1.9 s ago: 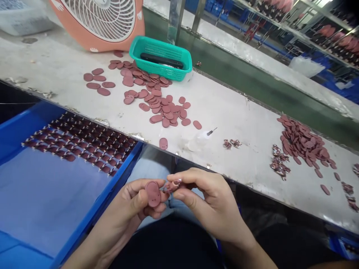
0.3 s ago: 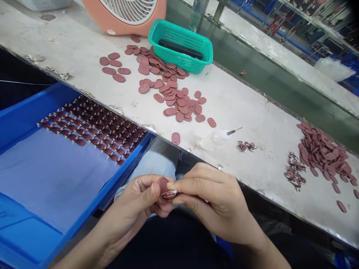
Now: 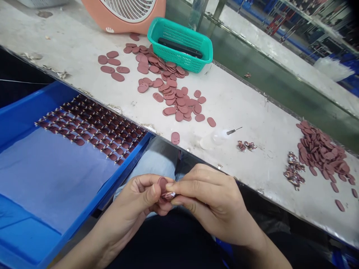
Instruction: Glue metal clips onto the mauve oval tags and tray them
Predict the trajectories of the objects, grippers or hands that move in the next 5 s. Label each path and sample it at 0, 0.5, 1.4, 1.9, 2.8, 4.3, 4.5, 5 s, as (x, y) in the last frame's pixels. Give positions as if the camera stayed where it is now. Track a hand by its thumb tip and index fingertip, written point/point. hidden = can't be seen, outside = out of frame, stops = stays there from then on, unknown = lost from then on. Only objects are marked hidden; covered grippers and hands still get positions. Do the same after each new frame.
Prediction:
mauve oval tag: (163, 186) (157, 192) (152, 181) (147, 180) (101, 153) (77, 138) stops
mauve oval tag: (175, 138) (175, 138) (175, 138) (175, 138) (175, 138) (172, 144) (179, 164) (156, 165)
metal clip: (169, 196) (172, 216) (165, 194) (157, 182) (102, 164) hidden hidden hidden
translucent needle-tip glue bottle: (215, 140) (215, 140) (215, 140) (215, 140) (215, 140) (224, 151) (203, 162) (197, 163)
left hand: (162, 184)/(171, 190) (162, 202)/(170, 193) (161, 182)/(169, 183) (150, 176)/(163, 183) (106, 160)/(106, 164) (177, 146)/(178, 145) (180, 162)/(182, 162) (157, 162)/(160, 156)
right hand: (175, 200)/(168, 202) (174, 218)/(158, 209) (170, 197)/(157, 191) (163, 193)/(155, 177) (116, 177)/(114, 168) (208, 153)/(210, 144) (186, 168)/(193, 157) (193, 173)/(199, 155)

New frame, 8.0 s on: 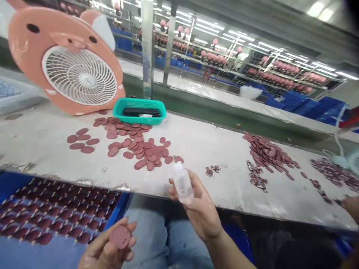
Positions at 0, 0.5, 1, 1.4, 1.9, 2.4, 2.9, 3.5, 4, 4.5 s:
mauve oval tag: hidden hidden (138, 232) (147, 244) (146, 247) (146, 247) (145, 249) (143, 250) (141, 252) (130, 261)
translucent needle-tip glue bottle: (183, 184) (178, 178) stops
metal clip: (209, 172) (209, 169) (198, 184) (160, 233) (155, 241) (153, 249) (153, 256) (150, 257) (147, 256) (138, 260)
right hand: (185, 193)/(178, 175) (203, 172)/(201, 164) (200, 185)/(197, 183) (160, 241)/(157, 233) (154, 247)/(149, 242) (155, 250)/(148, 247) (155, 253)/(148, 252) (154, 254)/(146, 255) (150, 257)/(141, 258) outside/(136, 243)

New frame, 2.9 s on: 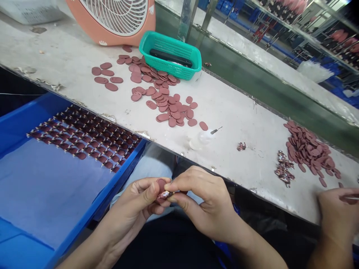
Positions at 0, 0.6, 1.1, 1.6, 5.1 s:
mauve oval tag: (161, 188) (159, 187) (157, 187) (149, 189) hidden
metal clip: (165, 195) (162, 195) (159, 196) (149, 198) hidden
left hand: (163, 184)/(169, 186) (164, 185)/(168, 186) (160, 183)/(164, 183) (145, 185)/(154, 187) unknown
right hand: (171, 194)/(165, 191) (169, 194)/(163, 193) (165, 195)/(158, 193) (160, 210)/(157, 180) (207, 69)/(209, 69)

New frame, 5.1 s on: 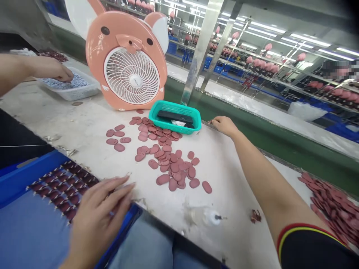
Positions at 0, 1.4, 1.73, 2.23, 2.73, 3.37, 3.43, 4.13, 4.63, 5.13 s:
mauve oval tag: hidden (166, 184) (167, 227) (147, 230) (141, 260) outside outside outside outside outside
translucent needle-tip glue bottle: (203, 217) (203, 217) (203, 217) (203, 217) (203, 217) (203, 217) (203, 217) outside outside outside
metal clip: (210, 123) (243, 187) stops
right hand: (208, 124)/(210, 123) outside/(197, 268) (161, 250)/(170, 212) (163, 220)/(151, 207) outside/(140, 261) (208, 244)/(230, 224) (202, 233)/(219, 212) outside unknown

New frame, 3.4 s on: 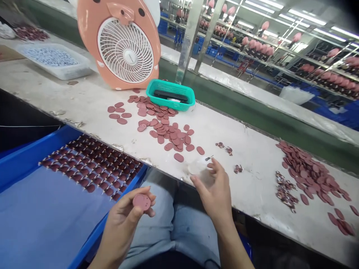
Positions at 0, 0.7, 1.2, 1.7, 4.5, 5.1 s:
mauve oval tag: (141, 202) (147, 200) (151, 208) (151, 209) hidden hidden
translucent needle-tip glue bottle: (197, 166) (220, 207) (207, 225) (205, 225) (216, 167) (216, 167)
metal clip: (238, 169) (238, 169) (238, 169) (238, 169) (236, 114) (233, 119)
left hand: (142, 205)/(147, 191) (146, 195)/(150, 189) (149, 210)/(152, 197) (149, 214)/(152, 198) unknown
right hand: (195, 175)/(208, 162) (222, 223)/(205, 193) (213, 247)/(199, 206) (207, 241)/(196, 206) (231, 114)/(233, 113) (230, 113)/(230, 113)

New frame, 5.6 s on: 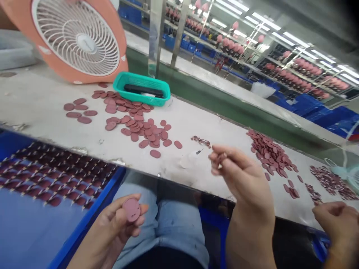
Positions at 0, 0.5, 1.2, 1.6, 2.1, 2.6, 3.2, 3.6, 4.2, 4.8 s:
mauve oval tag: (131, 210) (127, 227) (128, 223) (126, 221) (124, 225) (125, 226) (126, 225) (124, 225) (118, 230) (118, 223)
metal clip: (221, 159) (133, 221) (126, 225) (125, 223) (120, 229) (119, 235) (122, 234) (119, 236) (112, 241) (107, 231)
left hand: (132, 204)/(135, 197) (127, 218)/(137, 229) (126, 215)/(136, 228) (125, 212)/(135, 223) (122, 219)/(132, 226) (121, 225)/(130, 230) (124, 219)/(133, 227) (124, 219)/(134, 224) (117, 225)/(128, 230) (113, 221)/(123, 225)
right hand: (220, 159)/(213, 149) (142, 226)/(130, 216) (139, 229)/(128, 226) (136, 228)/(128, 224) (135, 230)/(124, 230) (134, 233)/(125, 245) (134, 231)/(124, 234) (132, 233)/(121, 233) (121, 254)/(112, 224) (122, 230)/(114, 226)

